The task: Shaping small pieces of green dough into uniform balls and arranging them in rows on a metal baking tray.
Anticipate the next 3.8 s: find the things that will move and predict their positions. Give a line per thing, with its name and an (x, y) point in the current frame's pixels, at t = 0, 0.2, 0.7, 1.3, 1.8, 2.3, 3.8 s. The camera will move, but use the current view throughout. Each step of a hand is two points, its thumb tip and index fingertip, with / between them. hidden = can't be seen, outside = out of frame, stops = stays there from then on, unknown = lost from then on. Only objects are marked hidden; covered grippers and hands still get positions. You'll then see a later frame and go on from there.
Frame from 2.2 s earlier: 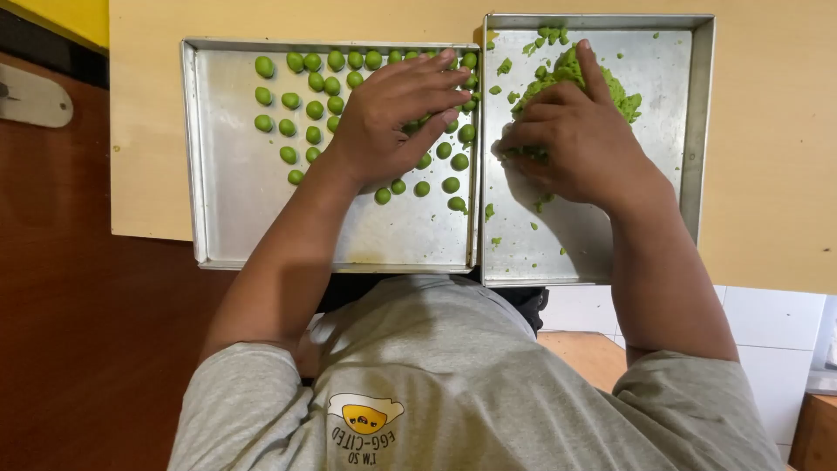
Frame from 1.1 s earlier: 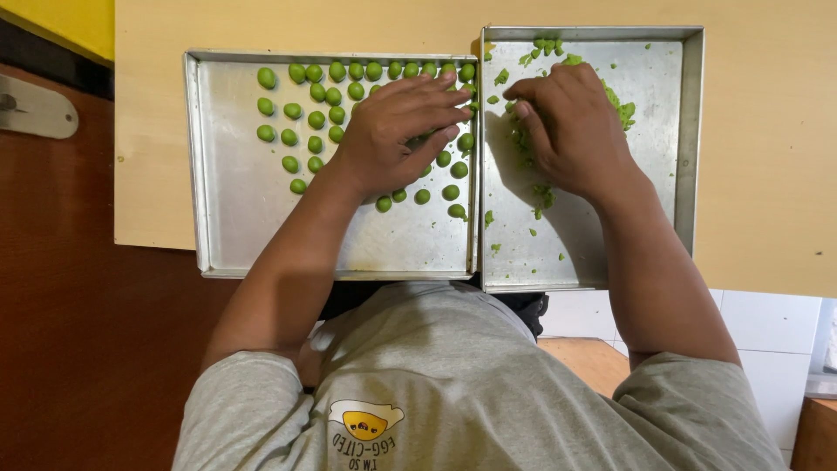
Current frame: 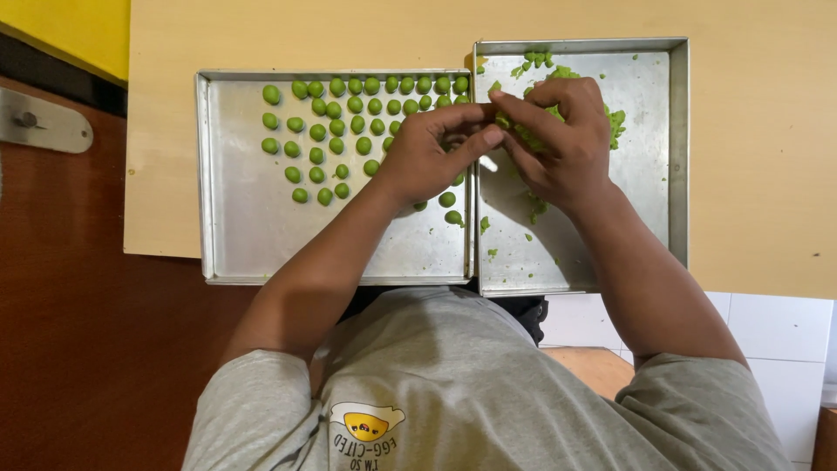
small green dough ball: (502, 122) (499, 120) (484, 117) (487, 116) (484, 116) (487, 120) hidden
left hand: (495, 136)/(501, 113) (494, 136)/(499, 109) (484, 128)/(491, 101) (477, 120)/(489, 104) (482, 129)/(484, 100) (484, 128)/(491, 107) (482, 135)/(496, 109)
right hand: (497, 119)/(500, 93) (497, 119)/(498, 97) (487, 135)/(490, 112) (489, 124)/(497, 98) (491, 124)/(498, 106) (497, 126)/(503, 122) (482, 143)/(488, 122)

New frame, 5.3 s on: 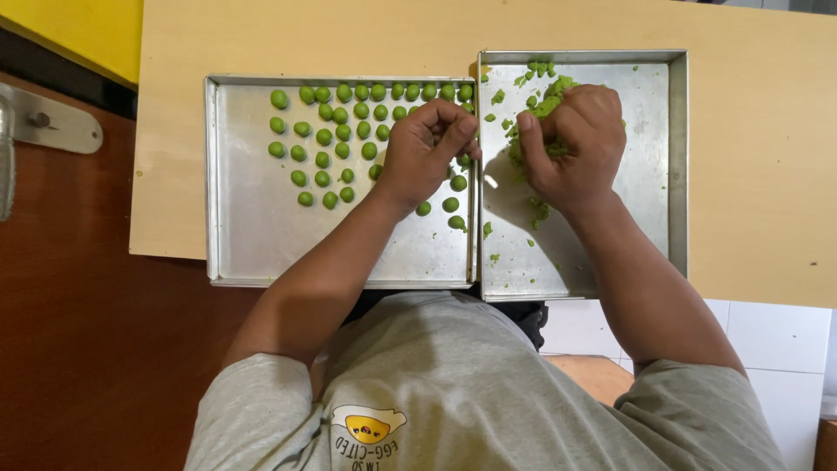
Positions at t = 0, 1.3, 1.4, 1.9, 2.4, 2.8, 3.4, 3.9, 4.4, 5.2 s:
left hand: (473, 122)/(472, 133) (390, 90)/(465, 59) (373, 86)/(446, 40) (441, 112)/(503, 91) (409, 95)/(478, 64) (367, 90)/(456, 47) (369, 89)/(450, 40) (431, 113)/(538, 154) (368, 81)/(446, 38) (397, 90)/(484, 71)
right hand: (528, 113)/(552, 147) (454, 163)/(457, 103) (453, 161)/(452, 109) (444, 181)/(457, 109) (447, 215)/(432, 163) (457, 177)/(446, 130) (455, 182)/(442, 138) (455, 173)/(469, 100) (444, 203)/(427, 160) (445, 189)/(440, 119)

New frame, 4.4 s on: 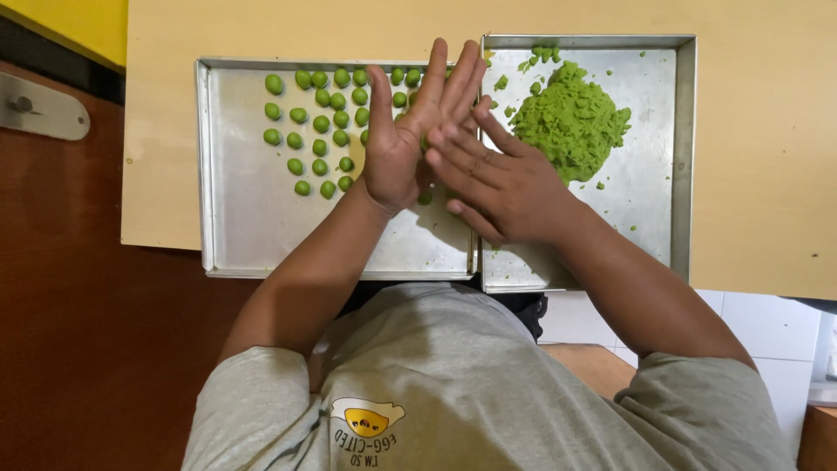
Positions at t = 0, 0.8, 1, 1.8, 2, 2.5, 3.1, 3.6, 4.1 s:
small green dough ball: hidden hidden (423, 138) (419, 145) (418, 147) (415, 151) hidden hidden (405, 163)
left hand: (370, 75)/(449, 31) (399, 85)/(487, 65) (350, 70)/(438, 22) (354, 78)/(435, 33) (361, 78)/(452, 41) (328, 71)/(422, 19) (357, 75)/(443, 39) (346, 74)/(434, 32) (328, 77)/(412, 29)
right hand: (445, 200)/(429, 156) (448, 185)/(442, 114) (441, 192)/(426, 139) (433, 229)/(407, 180) (437, 190)/(419, 137) (435, 196)/(420, 144) (423, 238)/(395, 189) (420, 242)/(390, 199) (429, 219)/(404, 183)

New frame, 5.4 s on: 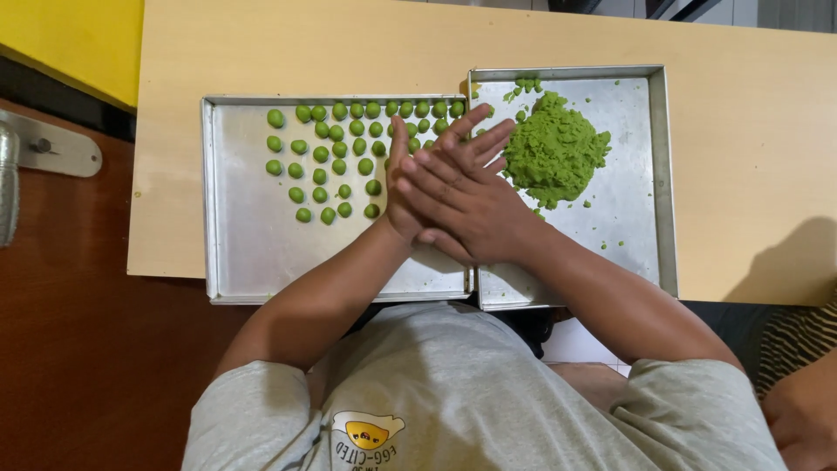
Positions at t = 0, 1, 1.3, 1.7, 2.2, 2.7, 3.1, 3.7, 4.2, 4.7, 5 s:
left hand: (416, 112)/(487, 95) (356, 108)/(439, 78) (344, 110)/(433, 71) (375, 112)/(469, 85) (372, 114)/(464, 88) (369, 108)/(470, 86) (371, 115)/(467, 91) (349, 109)/(437, 75) (351, 108)/(440, 73) (351, 108)/(439, 70) (348, 108)/(431, 74)
right hand: (418, 234)/(394, 187) (421, 256)/(389, 224) (439, 219)/(412, 186) (425, 216)/(406, 169) (428, 224)/(400, 178) (431, 215)/(405, 170) (413, 244)/(380, 204) (423, 206)/(404, 167) (432, 203)/(415, 156) (425, 200)/(415, 143) (412, 258)/(383, 205)

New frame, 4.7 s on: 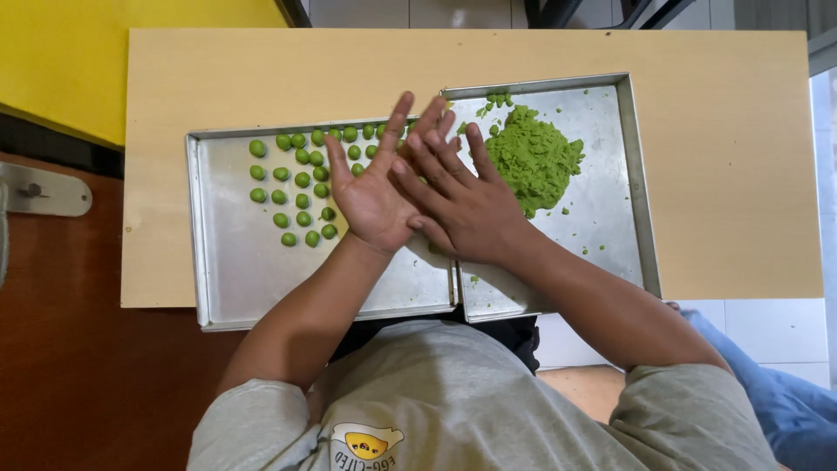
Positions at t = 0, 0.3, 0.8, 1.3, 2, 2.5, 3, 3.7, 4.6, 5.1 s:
small green dough ball: hidden hidden hidden hidden hidden hidden hidden (400, 214) (397, 223) (281, 228)
left hand: (327, 135)/(410, 93) (325, 135)/(404, 97) (306, 134)/(382, 87) (318, 136)/(394, 97) (341, 136)/(433, 102) (367, 134)/(461, 117) (331, 134)/(415, 104) (344, 141)/(436, 109) (405, 230)/(413, 218) (298, 234)/(288, 211)
right hand: (406, 218)/(391, 164) (396, 275)/(364, 225) (398, 280)/(366, 233) (403, 271)/(372, 225) (401, 235)/(381, 179) (411, 232)/(393, 172) (406, 257)/(375, 217) (408, 224)/(385, 195) (404, 227)/(409, 199) (425, 185)/(413, 159)

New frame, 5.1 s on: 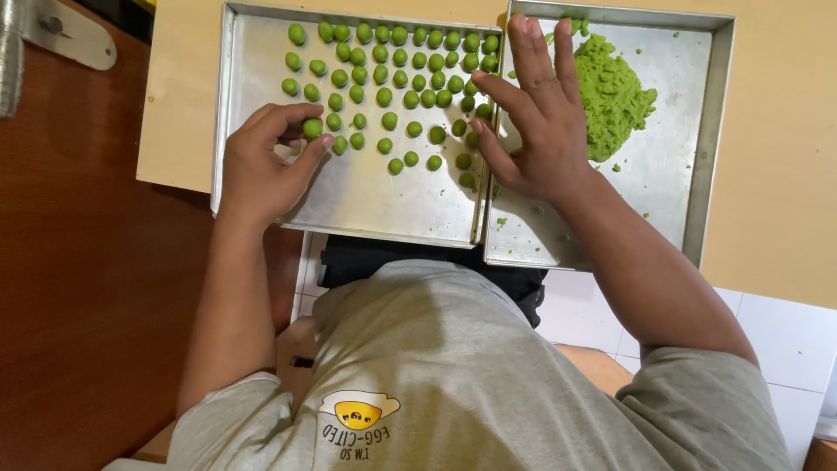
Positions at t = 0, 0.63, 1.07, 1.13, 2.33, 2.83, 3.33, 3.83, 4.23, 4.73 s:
small green dough ball: (313, 128) (328, 147) hidden hidden hidden hidden hidden hidden hidden hidden
left hand: (329, 139)/(322, 111) (345, 165)/(336, 133) (409, 147)/(392, 76) (411, 148)/(394, 76) (480, 134)/(489, 68) (480, 134)/(490, 70) (481, 135)/(490, 72) (482, 135)/(491, 71) (478, 135)/(488, 73) (479, 127)/(488, 57)
right hand: (475, 109)/(470, 73) (477, 103)/(470, 78) (502, 88)/(523, 42) (502, 93)/(509, 69) (601, 76)/(621, 67) (524, 67)/(531, 60) (556, 218)/(561, 206) (526, 239)/(548, 191) (544, 237)/(532, 219) (510, 223)/(508, 182)

